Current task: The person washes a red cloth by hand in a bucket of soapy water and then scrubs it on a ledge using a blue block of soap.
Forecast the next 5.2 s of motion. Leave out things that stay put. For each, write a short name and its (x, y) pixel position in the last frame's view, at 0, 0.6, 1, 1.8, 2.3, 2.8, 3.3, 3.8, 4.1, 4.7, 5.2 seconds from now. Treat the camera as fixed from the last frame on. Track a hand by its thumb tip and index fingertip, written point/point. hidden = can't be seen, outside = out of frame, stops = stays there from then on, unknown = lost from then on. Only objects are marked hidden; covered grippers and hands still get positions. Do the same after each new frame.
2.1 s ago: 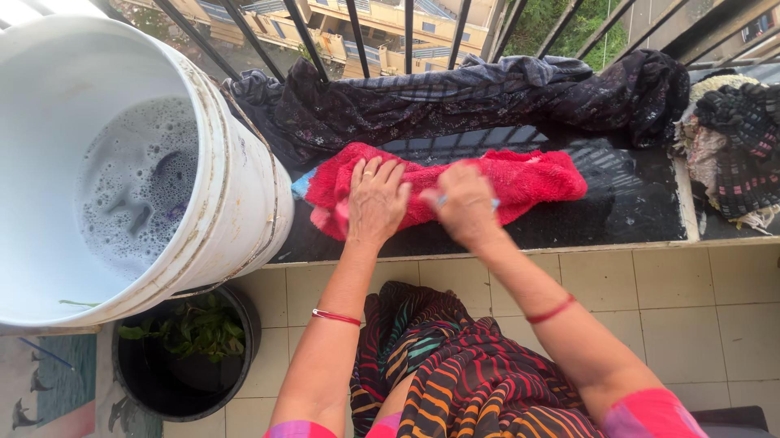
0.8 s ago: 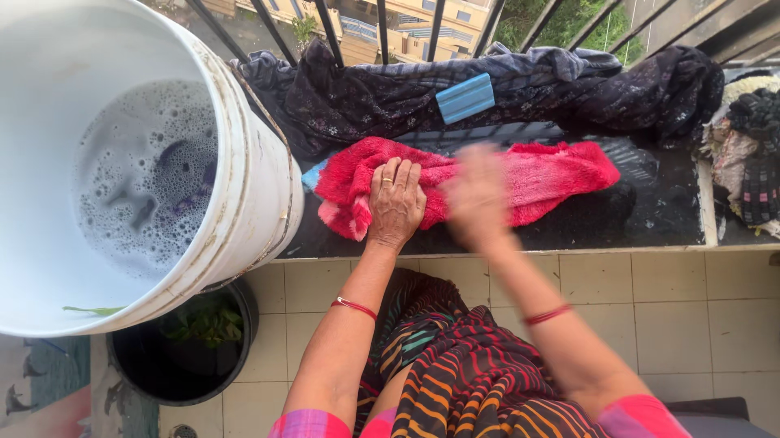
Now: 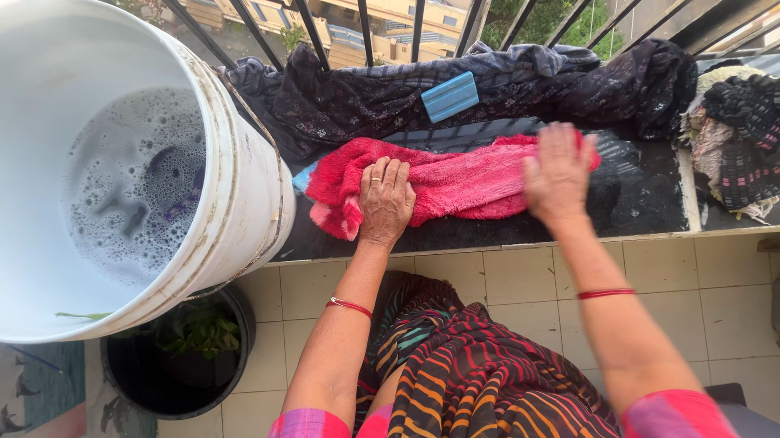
red fluffy cloth: (453, 185) (453, 184) (477, 157) (461, 171) (458, 167) (457, 169) (479, 163) (475, 159) (474, 172) stops
left hand: (406, 183)/(403, 161) (417, 177)/(413, 167) (409, 151)/(409, 140) (434, 194)/(402, 148) (434, 196)/(403, 152) (435, 196)/(404, 151) (436, 194)/(407, 152) (435, 193)/(407, 153) (435, 193)/(407, 153) (428, 192)/(408, 154) (426, 191)/(408, 154)
right hand: (519, 163)/(533, 131) (546, 169)/(542, 143) (602, 130)/(581, 117) (470, 172)/(493, 127) (453, 181)/(461, 137) (442, 181)/(456, 136) (447, 204)/(456, 163) (455, 201)/(477, 160) (525, 167)/(564, 133) (489, 148)/(502, 120) (517, 139)/(558, 110)

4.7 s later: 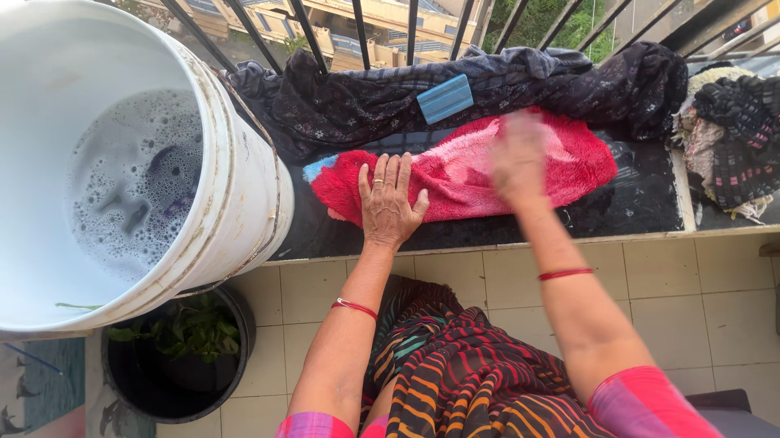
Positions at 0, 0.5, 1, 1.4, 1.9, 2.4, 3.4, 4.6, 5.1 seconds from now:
red fluffy cloth: (466, 170) (467, 170) (467, 169) (485, 168) (469, 146) (524, 148) (520, 150) (496, 172) (506, 187)
left hand: (424, 191)/(404, 154) (422, 190)/(403, 154) (417, 190)/(405, 161) (426, 226)/(430, 215) (432, 227)/(435, 206) (472, 214)/(451, 166) (460, 209)/(455, 167) (442, 174)/(430, 142) (438, 199)/(453, 191)
right hand: (484, 148)/(497, 120) (512, 139)/(553, 110) (487, 172)/(513, 131) (388, 177)/(401, 153) (512, 126)/(516, 103) (465, 185)/(475, 142) (443, 198)/(457, 152) (524, 121)/(516, 109) (581, 173)/(568, 169)

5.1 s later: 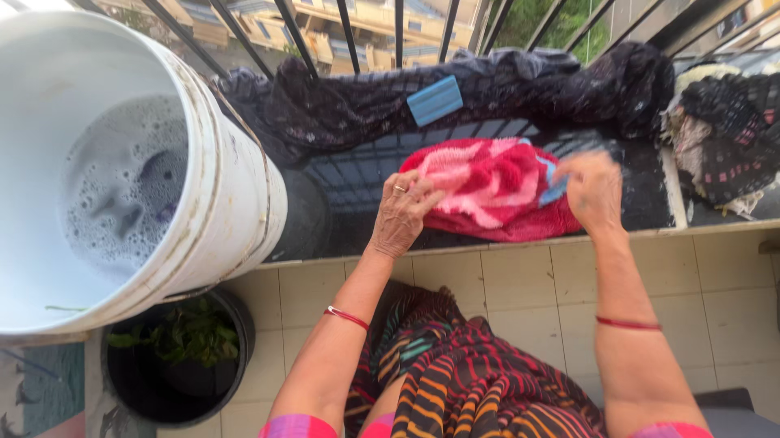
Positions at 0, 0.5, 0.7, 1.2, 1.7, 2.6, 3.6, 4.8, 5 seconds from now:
red fluffy cloth: (494, 187) (486, 189) (502, 193) (496, 192) (470, 188) (484, 187) (477, 184) (476, 173) (464, 179)
left hand: (426, 200)/(441, 192) (404, 218)/(424, 194) (402, 222)/(421, 196) (401, 229)/(417, 201) (399, 229)/(414, 199) stops
right hand: (567, 172)/(554, 168) (485, 164)/(514, 131) (445, 179)/(476, 143) (439, 177)/(464, 145) (468, 158)/(506, 129) (436, 174)/(444, 149) (419, 204)/(424, 167) (439, 210)/(451, 167) (445, 160)/(473, 119)

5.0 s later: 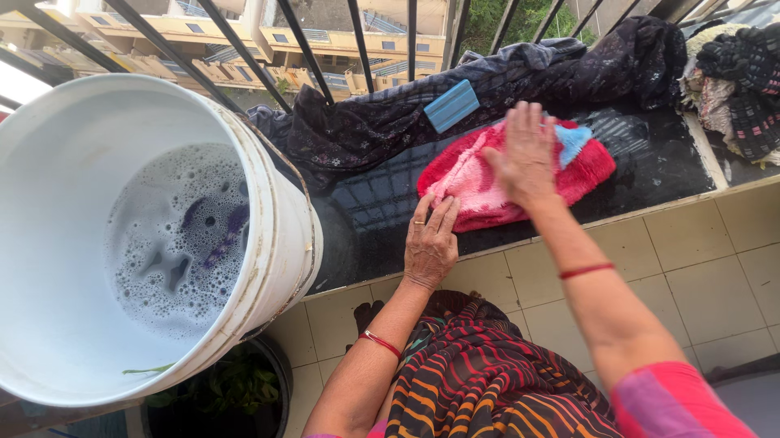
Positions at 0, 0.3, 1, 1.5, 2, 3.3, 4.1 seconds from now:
red fluffy cloth: (506, 174) (515, 168) (504, 165) (512, 155) (537, 164) (535, 125) (511, 133)
left hand: (446, 232)/(455, 200) (443, 231)/(451, 200) (444, 230)/(452, 199) (542, 203)/(523, 160) (512, 148)/(518, 133) (539, 128)/(516, 113) (520, 137)/(498, 109)
right hand: (482, 159)/(505, 115) (464, 218)/(470, 172) (491, 202)/(504, 159) (551, 152)/(558, 136) (578, 155)/(569, 122) (553, 127)/(551, 102) (527, 146)/(510, 120)

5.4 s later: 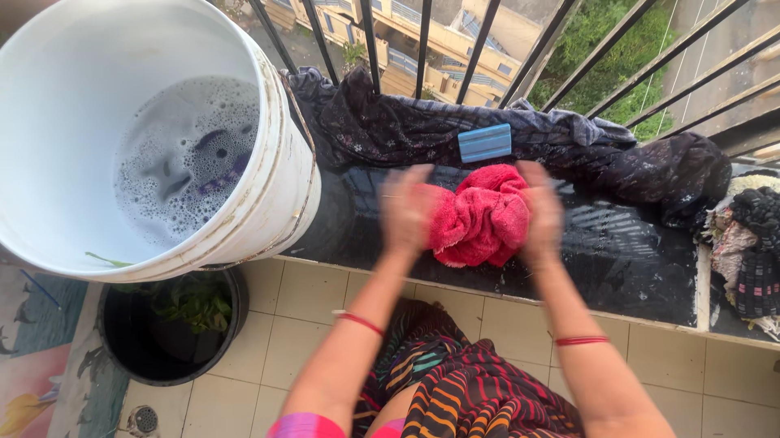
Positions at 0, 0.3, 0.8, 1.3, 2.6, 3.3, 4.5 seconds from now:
red fluffy cloth: (479, 217) (499, 197) (468, 225) (466, 230) (486, 203) (474, 219) (459, 232)
left hand: (442, 189)/(434, 169) (496, 211)/(494, 171) (443, 192)/(433, 164) (460, 230)/(456, 202) (498, 208)/(479, 169) (476, 184)/(465, 154) (439, 233)/(443, 201)
right hand: (527, 188)/(525, 165) (510, 220)/(517, 182) (526, 199)/(523, 177) (483, 234)/(485, 202) (515, 195)/(499, 178) (489, 186)/(485, 161) (487, 236)/(489, 205)

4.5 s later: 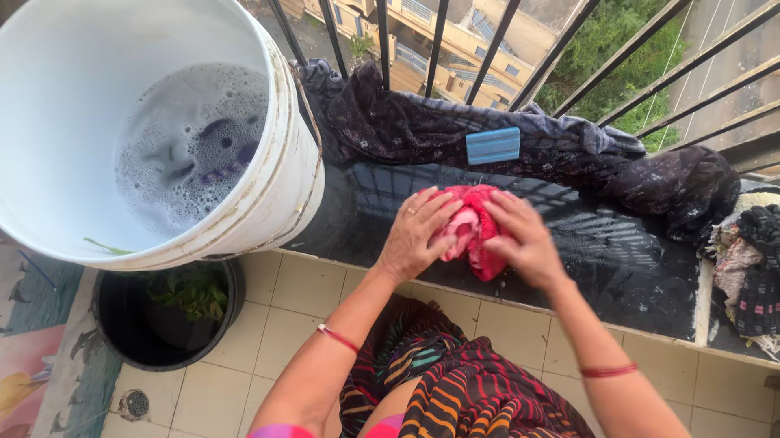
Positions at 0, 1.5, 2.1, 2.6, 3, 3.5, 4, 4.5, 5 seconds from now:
red fluffy cloth: (468, 226) (477, 209) (508, 192) (484, 203) (482, 194) (478, 207) (465, 215) (486, 194) (469, 200)
left hand: (447, 227)/(453, 194) (477, 226)/(469, 188) (511, 196)/(498, 170) (447, 175)/(441, 154) (470, 218)/(466, 182) (487, 186)/(477, 160) (422, 191)/(426, 167) (476, 202)/(473, 180) (467, 164)/(468, 150)
right hand: (496, 232)/(499, 200) (488, 222)/(486, 192) (520, 204)/(519, 175) (538, 188)/(538, 164) (475, 224)/(484, 188) (502, 180)/(491, 161) (529, 199)/(523, 181) (482, 217)/(491, 186) (504, 179)/(502, 156)

